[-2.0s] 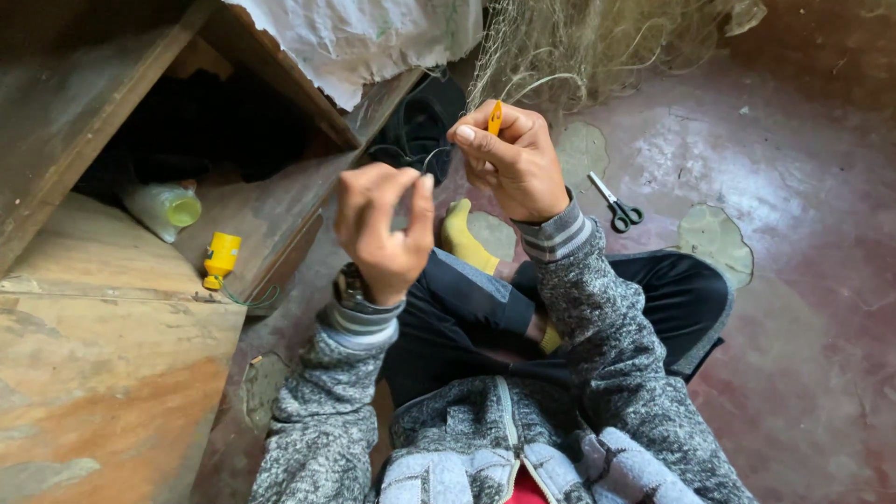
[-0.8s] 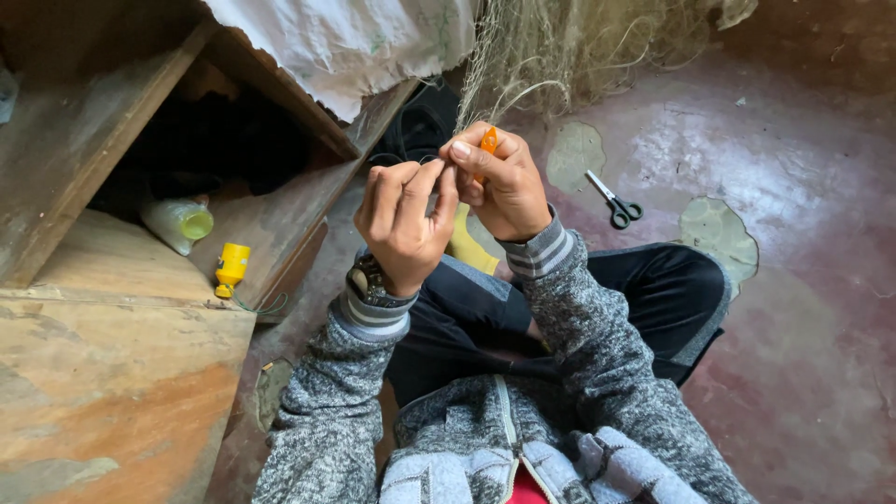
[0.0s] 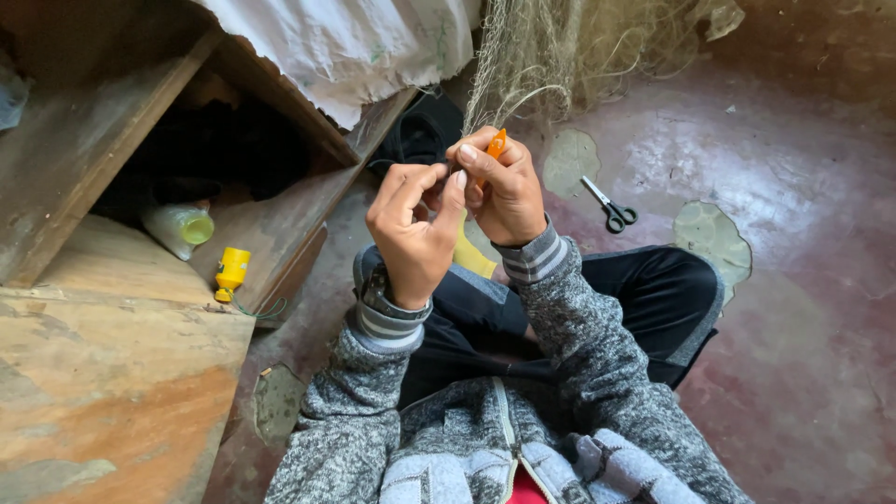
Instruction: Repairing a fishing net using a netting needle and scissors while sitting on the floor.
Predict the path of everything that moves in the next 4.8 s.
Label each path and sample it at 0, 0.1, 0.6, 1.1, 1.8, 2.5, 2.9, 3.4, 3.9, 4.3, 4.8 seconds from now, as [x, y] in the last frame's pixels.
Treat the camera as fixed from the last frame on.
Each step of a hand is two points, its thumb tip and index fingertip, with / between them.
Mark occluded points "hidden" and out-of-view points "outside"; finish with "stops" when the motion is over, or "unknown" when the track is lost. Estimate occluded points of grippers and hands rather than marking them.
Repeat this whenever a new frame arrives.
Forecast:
orange netting needle: [494, 148] [498, 148] [500, 148] [503, 150] [500, 157] [581, 143] [640, 78] [540, 117] [532, 127] [530, 225] [508, 220]
fishing net: [567, 50] [570, 50] [576, 50] [577, 50] [576, 52] [551, 44] [544, 41] [534, 45] [539, 51] [536, 53] [548, 58]
left hand: [457, 170]/[449, 169] [459, 167]/[454, 163] [446, 164]/[453, 167] [448, 166]/[456, 165] [454, 180]/[458, 180] [434, 150]/[437, 151] [438, 148]/[445, 154] [440, 151]/[446, 158] [444, 157]/[448, 168] stops
right hand: [466, 154]/[455, 154] [467, 152]/[456, 152] [468, 153]/[456, 151] [471, 152]/[459, 151] [469, 161]/[455, 154] [564, 137]/[569, 138] [629, 38]/[623, 93] [539, 78]/[526, 118] [530, 89]/[526, 131] [510, 209]/[492, 241] [487, 216]/[482, 216]

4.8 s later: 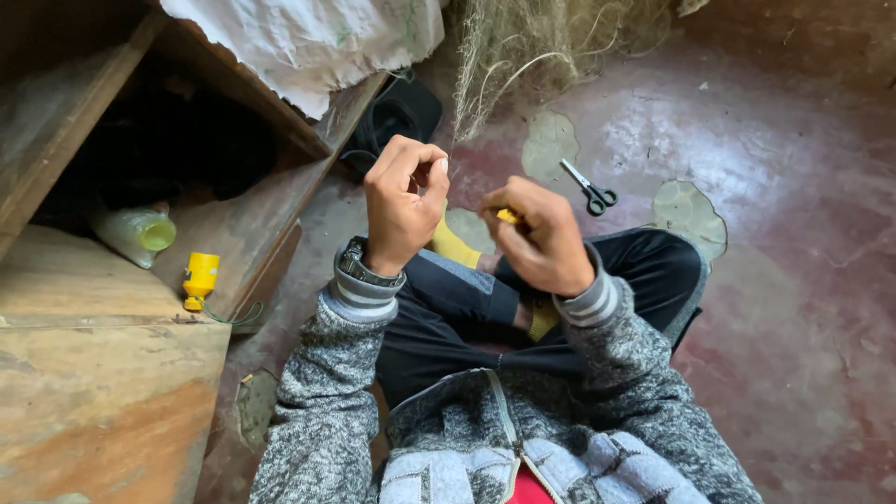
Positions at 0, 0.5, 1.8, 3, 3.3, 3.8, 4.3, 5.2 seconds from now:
orange netting needle: [508, 217] [511, 239] [490, 237] [473, 180] [448, 152] [470, 182] [466, 192] [486, 154]
fishing net: [546, 42] [554, 45] [563, 43] [528, 49] [530, 52] [548, 59] [558, 57] [572, 63]
left hand: [439, 158]/[444, 159] [440, 170]/[445, 172] [458, 155]/[462, 156] [390, 159]/[397, 156] [391, 159]/[399, 157] [416, 152]/[422, 150] [425, 146]/[435, 148] [441, 169]/[450, 169]
right hand: [487, 214]/[481, 214] [495, 233]/[483, 241] [489, 231]/[480, 225] [457, 179]/[446, 147] [421, 144]/[414, 145] [467, 172]/[461, 172] [482, 180]/[470, 177] [462, 163]/[460, 170]

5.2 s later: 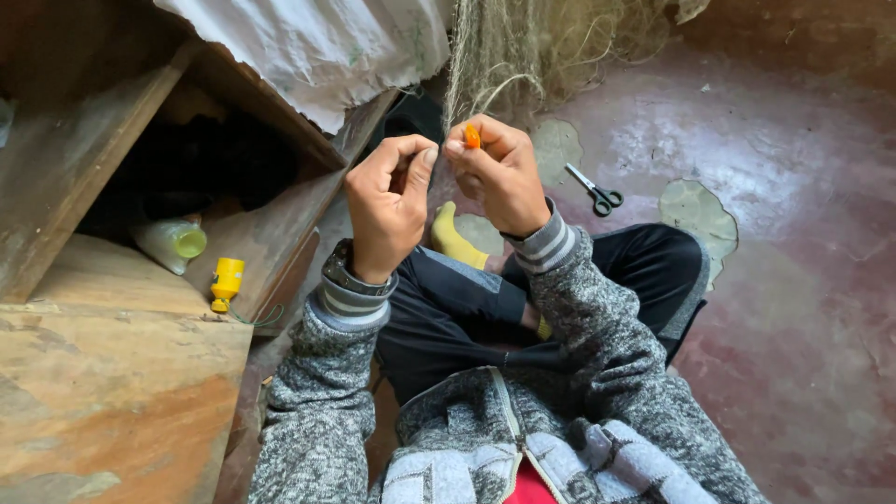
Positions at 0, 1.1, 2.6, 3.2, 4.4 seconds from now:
orange netting needle: [472, 137] [495, 145] [508, 153] [494, 134] [420, 110]
fishing net: [540, 48] [548, 51] [551, 48] [537, 41] outside
left hand: [427, 146]/[436, 147] [441, 141]/[446, 140] [448, 165]/[448, 152] [422, 143]/[430, 140] [402, 91]/[407, 94]
right hand: [450, 146]/[449, 153] [467, 153]/[466, 162] [471, 155]/[473, 167] [448, 130]/[446, 132] [429, 115]/[425, 111]

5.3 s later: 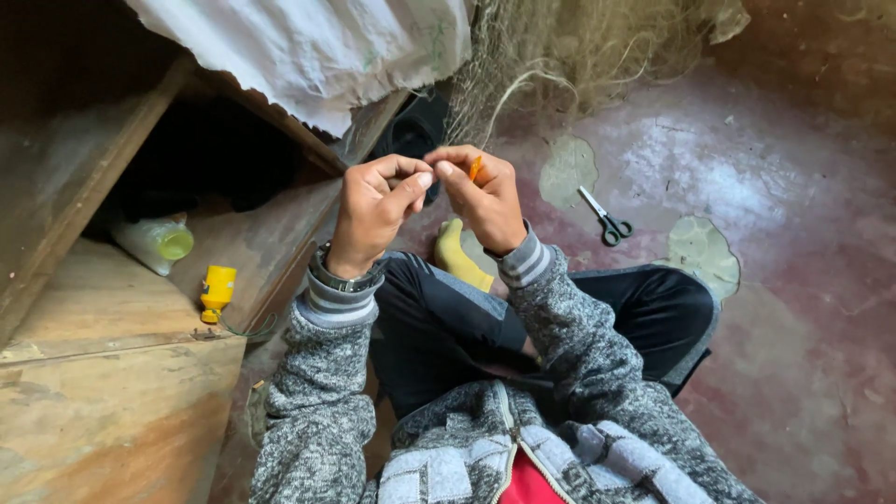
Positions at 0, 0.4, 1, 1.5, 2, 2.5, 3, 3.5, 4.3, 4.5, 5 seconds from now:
orange netting needle: [475, 169] [493, 177] [501, 180] [504, 186] [508, 196] [453, 218] [434, 206] [453, 212] [456, 213] [448, 214] [431, 240]
fishing net: [563, 56] [573, 62] [577, 64] [586, 70] [591, 86] [582, 94] [570, 91] [575, 98] stops
left hand: [428, 175]/[432, 172] [437, 175]/[447, 173] [441, 177]/[452, 182] [449, 191]/[457, 186] [448, 206]/[457, 207] [432, 208]/[440, 211] [419, 215]/[426, 214] [425, 216]/[435, 217] [415, 212]/[421, 216] stops
right hand: [441, 164]/[427, 156] [460, 176]/[454, 177] [464, 182]/[460, 185] [466, 186]/[462, 195] [482, 190]/[477, 179] [467, 229]/[464, 185] [451, 218]/[446, 171] [458, 207]/[448, 204] [448, 210]/[435, 201] [448, 212]/[435, 204] [443, 233]/[433, 229]

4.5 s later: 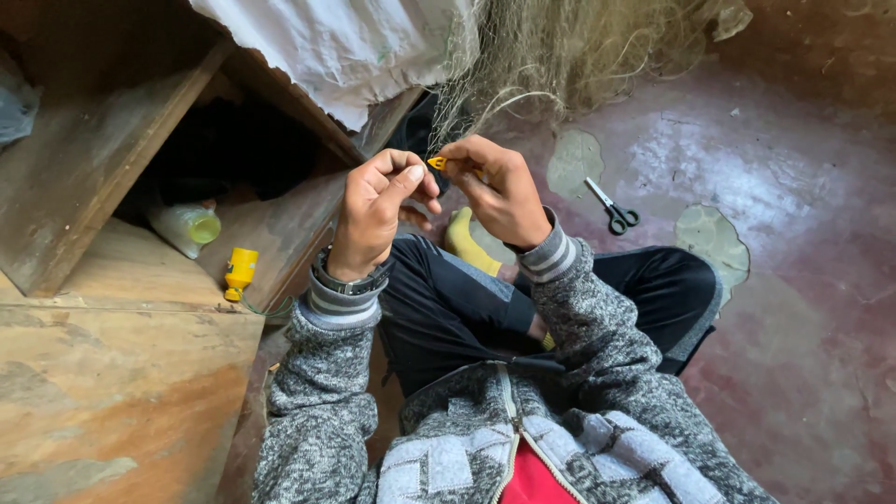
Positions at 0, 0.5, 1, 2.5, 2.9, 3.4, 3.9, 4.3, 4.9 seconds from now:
orange netting needle: [448, 165] [430, 176] [571, 173] [518, 146] [521, 147] [556, 182] [615, 194] [603, 181] [552, 125]
fishing net: [563, 53] [564, 54] [556, 64] [596, 67] [604, 67] [592, 65] [564, 68] [558, 70] [544, 65]
left hand: [420, 168]/[426, 171] [423, 170]/[428, 170] [417, 159]/[421, 160] [456, 151]/[464, 132] [478, 152]/[482, 152] [448, 150]/[456, 156] [418, 149]/[427, 155] [416, 156]/[425, 160] [414, 161]/[422, 167]
right hand: [449, 164]/[437, 155] [440, 170]/[431, 164] [551, 188]/[545, 170] [481, 151]/[476, 150] [484, 161]/[483, 162] [498, 184]/[505, 142] [565, 186]/[552, 186] [593, 153]/[581, 166] [530, 99]/[523, 113]

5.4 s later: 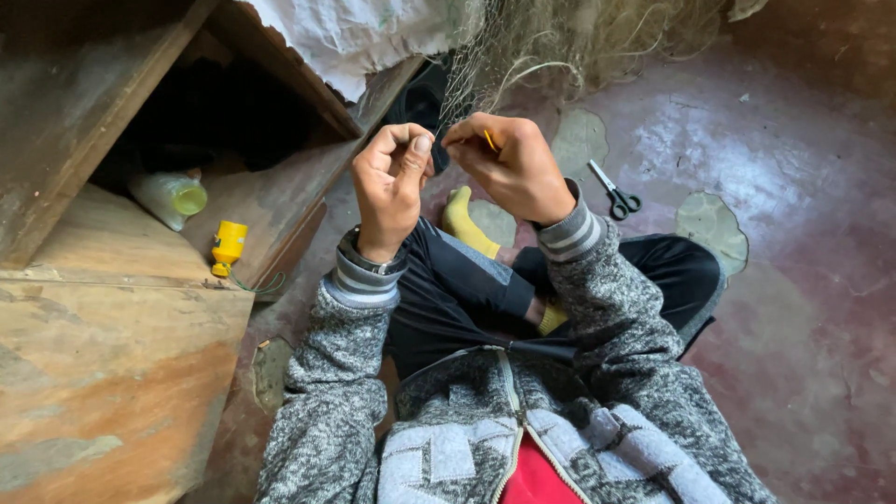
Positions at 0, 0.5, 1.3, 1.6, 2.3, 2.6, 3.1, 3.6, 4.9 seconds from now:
orange netting needle: [491, 141] [504, 141] [487, 134] [481, 132] [476, 137] [461, 143] [497, 119] [485, 122] [604, 107]
right hand: [449, 152]/[438, 141] [457, 141]/[447, 140] [483, 114]/[476, 128] [480, 138]/[478, 127] [478, 136]/[455, 118] [466, 139]/[447, 107] [514, 127]/[494, 114] [506, 119]/[485, 113] [620, 116]/[612, 97]

